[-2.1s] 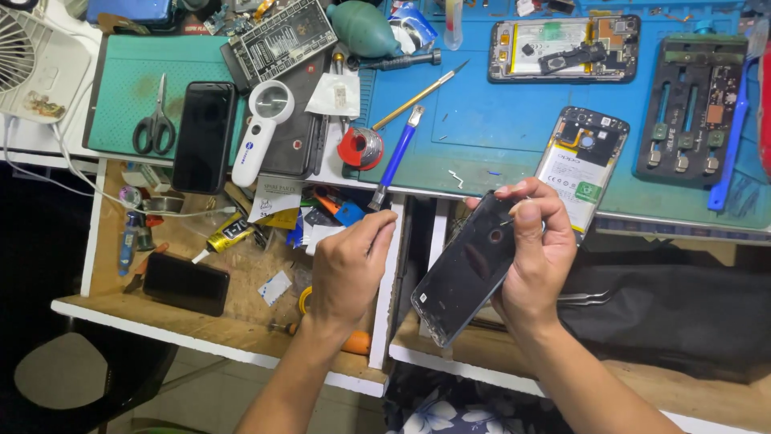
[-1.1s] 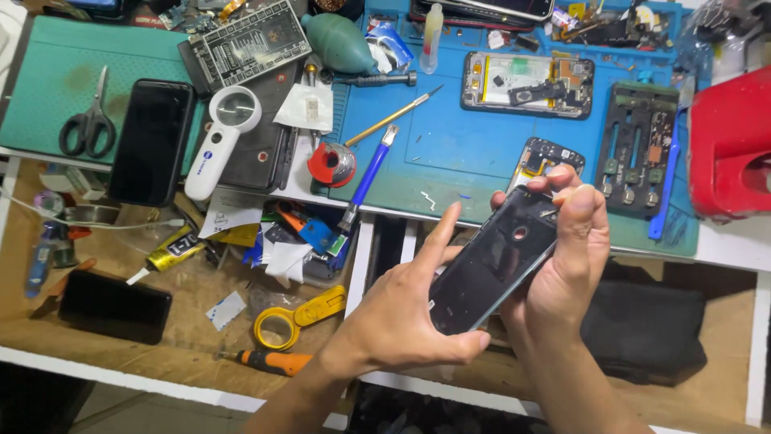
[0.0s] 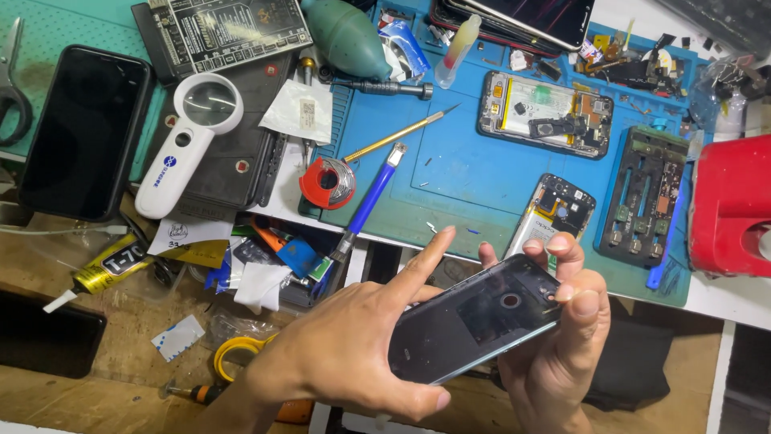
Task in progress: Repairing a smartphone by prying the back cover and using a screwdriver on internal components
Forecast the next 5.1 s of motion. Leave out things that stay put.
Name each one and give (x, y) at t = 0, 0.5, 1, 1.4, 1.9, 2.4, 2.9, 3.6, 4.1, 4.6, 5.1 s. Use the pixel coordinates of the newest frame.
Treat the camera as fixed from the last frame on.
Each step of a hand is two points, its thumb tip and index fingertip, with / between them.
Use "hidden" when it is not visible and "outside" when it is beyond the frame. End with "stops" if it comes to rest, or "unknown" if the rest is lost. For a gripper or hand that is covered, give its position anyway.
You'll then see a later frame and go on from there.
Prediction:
black phone back cover: (475, 321) (474, 327) (476, 327) (471, 330) (482, 341) (486, 349) (474, 352) (476, 351) (482, 342) (475, 352) (481, 353)
left hand: (440, 398)/(454, 222) (442, 409)/(451, 226) (442, 407)/(453, 227) (431, 370)/(425, 236) (446, 302)/(453, 297) (466, 305)/(437, 311) (438, 286)/(435, 295) (449, 305)/(426, 316) (462, 312)/(446, 322) (436, 316)/(440, 281) (459, 306)/(447, 308)
right hand: (590, 302)/(561, 311) (588, 313)/(559, 328) (590, 315)/(559, 323) (577, 310)/(555, 316) (573, 339)/(546, 342) (546, 332)/(526, 340) (540, 323)/(520, 332) (531, 325)/(514, 336) (537, 311)/(520, 325) (549, 330)/(527, 337) (538, 334)/(519, 342)

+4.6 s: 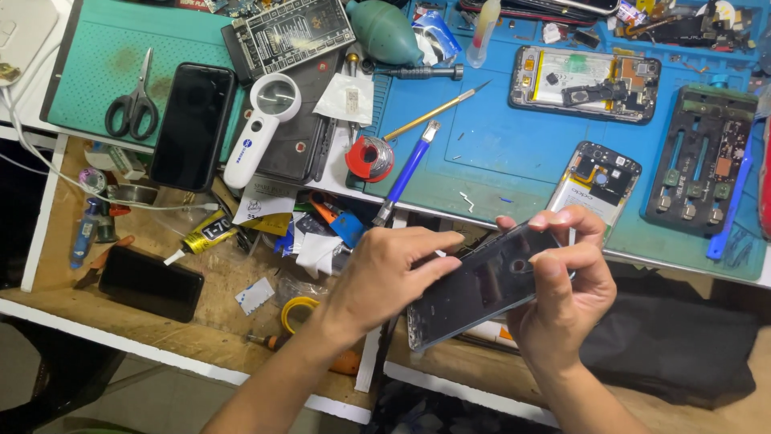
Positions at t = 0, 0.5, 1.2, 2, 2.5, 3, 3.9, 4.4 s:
black phone back cover: (484, 286) (491, 287) (483, 288) (467, 304) (486, 291) (515, 275) (514, 295) (514, 297)
curved metal tweezers: (325, 147) (325, 147) (325, 147) (311, 151) (297, 156) (474, 235) (491, 256) (491, 259)
left hand: (458, 264)/(462, 235) (478, 255)/(468, 258) (429, 246)/(422, 253) (335, 140)/(333, 149) (293, 148)/(293, 128) (472, 239)/(486, 224) (462, 233)/(495, 243) (468, 238)/(485, 246)
right hand: (549, 261)/(537, 276) (540, 266)/(529, 280) (554, 256)/(541, 272) (518, 257)/(513, 262) (557, 244)/(543, 259) (610, 233)/(588, 249) (574, 253)/(557, 263) (572, 257)/(556, 267)

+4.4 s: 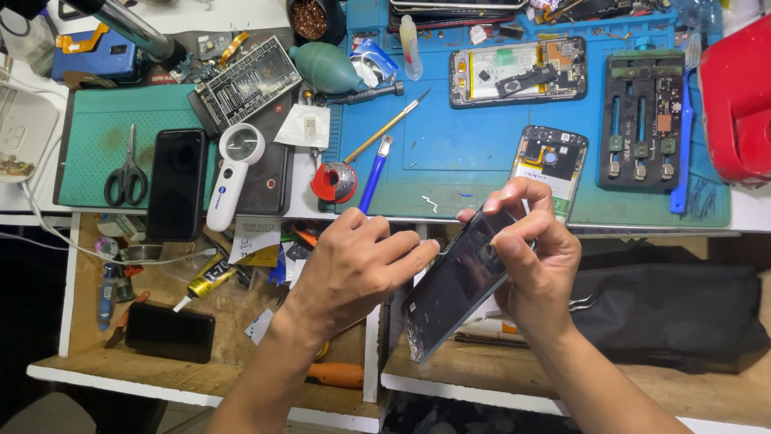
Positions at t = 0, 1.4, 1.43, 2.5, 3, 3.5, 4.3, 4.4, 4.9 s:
left hand: (411, 238)/(428, 243) (406, 250)/(427, 251) (406, 251)/(427, 251) (400, 251)/(430, 252) (398, 253)/(431, 252) (401, 258)/(424, 257) (413, 264)/(427, 259) (411, 262)/(426, 259) (402, 259)/(425, 262)
right hand: (500, 238)/(495, 249) (494, 241)/(492, 253) (494, 241)/(492, 252) (495, 229)/(493, 248) (493, 232)/(491, 248) (480, 242)/(480, 255) (486, 249)/(487, 260) stops

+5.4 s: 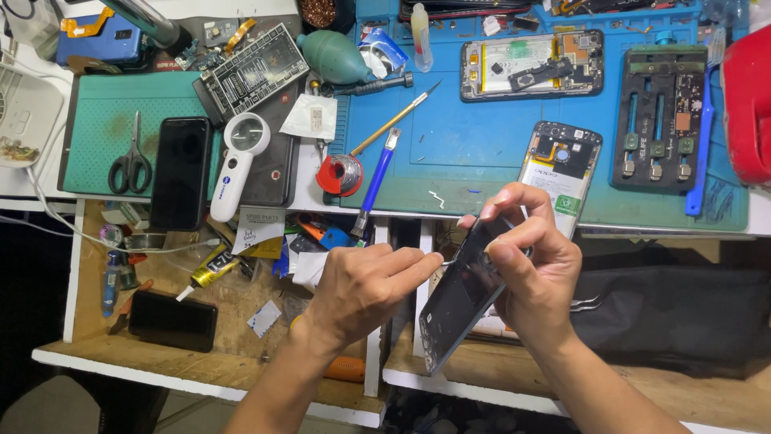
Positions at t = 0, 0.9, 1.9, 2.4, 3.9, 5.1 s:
curved metal tweezers: (443, 263) (432, 270) (438, 267) (438, 270) (410, 266) (417, 270)
left hand: (415, 256)/(440, 262) (422, 268)/(434, 261) (405, 256)/(437, 256) (416, 272)/(434, 265) (432, 274)/(441, 262) (424, 279)/(436, 270)
right hand: (496, 247)/(494, 258) (499, 238)/(496, 252) (495, 243)/(493, 254) (489, 241)/(487, 252) (519, 221)/(514, 242) (510, 241)/(507, 258)

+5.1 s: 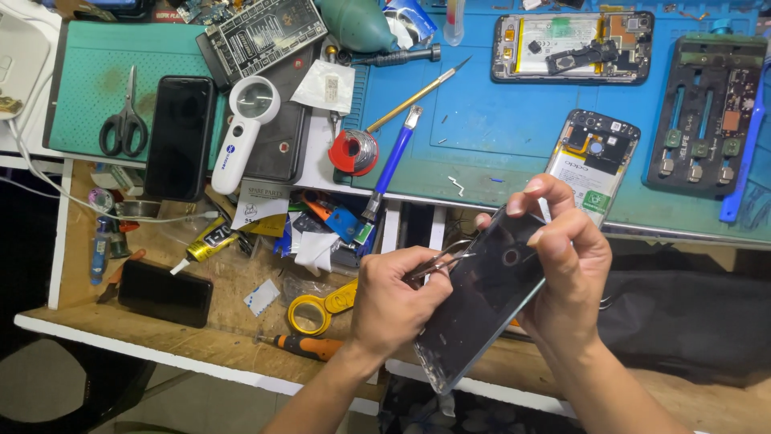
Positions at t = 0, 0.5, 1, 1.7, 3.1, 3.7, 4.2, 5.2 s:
black phone back cover: (481, 299) (491, 296) (489, 282) (490, 275) (501, 270) (488, 268) (491, 270) (497, 286)
curved metal tweezers: (436, 263) (426, 156) (415, 167) stops
blue-handled brush tool: (394, 162) (394, 162) (394, 162) (394, 162) (480, 299) (447, 298) (403, 214) (376, 209)
left hand: (441, 273)/(454, 264) (410, 178)/(413, 145) (313, 140)/(314, 92) (404, 152)/(391, 153) (488, 277)/(503, 262) (452, 304)/(445, 291) (412, 232)/(412, 233) (411, 242)/(394, 236)
right hand: (554, 242)/(541, 258) (581, 211)/(560, 225) (575, 215)/(566, 235) (571, 212)/(555, 229) (561, 227)/(550, 250) (552, 222)/(544, 245) (593, 211)/(575, 230) (614, 240)/(591, 259)

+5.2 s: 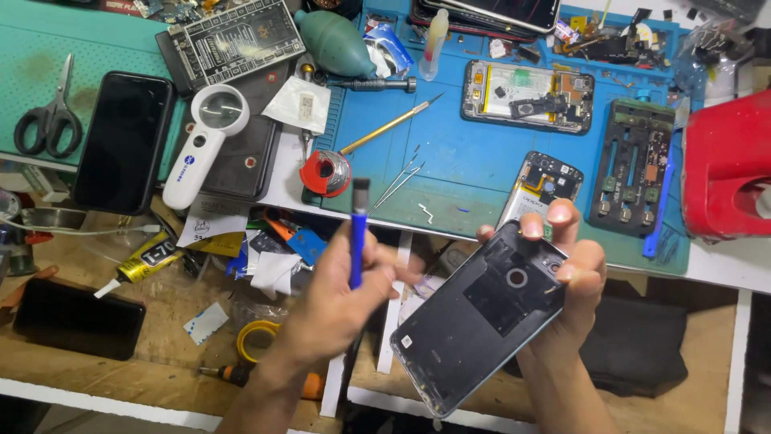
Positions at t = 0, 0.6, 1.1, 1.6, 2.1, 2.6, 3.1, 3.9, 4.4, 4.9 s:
black phone back cover: (479, 317) (414, 295) (420, 326) (461, 296) (489, 237) (494, 240) (490, 240) (507, 234) (500, 234) (493, 233)
blue-handled brush tool: (358, 235) (336, 234) (487, 250) (535, 213) (373, 265) (443, 262) (432, 270) (435, 280) (336, 288) (366, 275)
left hand: (389, 269)/(373, 262) (363, 289)/(347, 262) (405, 248)/(462, 238) (460, 216)/(514, 209) (421, 279)/(395, 269) (470, 254)/(456, 246) (464, 257)/(451, 254) (466, 267)/(461, 259) (383, 283)/(372, 283) (405, 271)/(398, 272)
right hand: (588, 278)/(564, 293) (578, 276)/(558, 286) (471, 336)/(467, 331) (497, 289)/(483, 290) (511, 269)/(501, 272) (499, 269)/(494, 268) (507, 268)/(499, 268) (525, 273)/(513, 276) (530, 270)/(514, 275) (497, 268)/(492, 276)

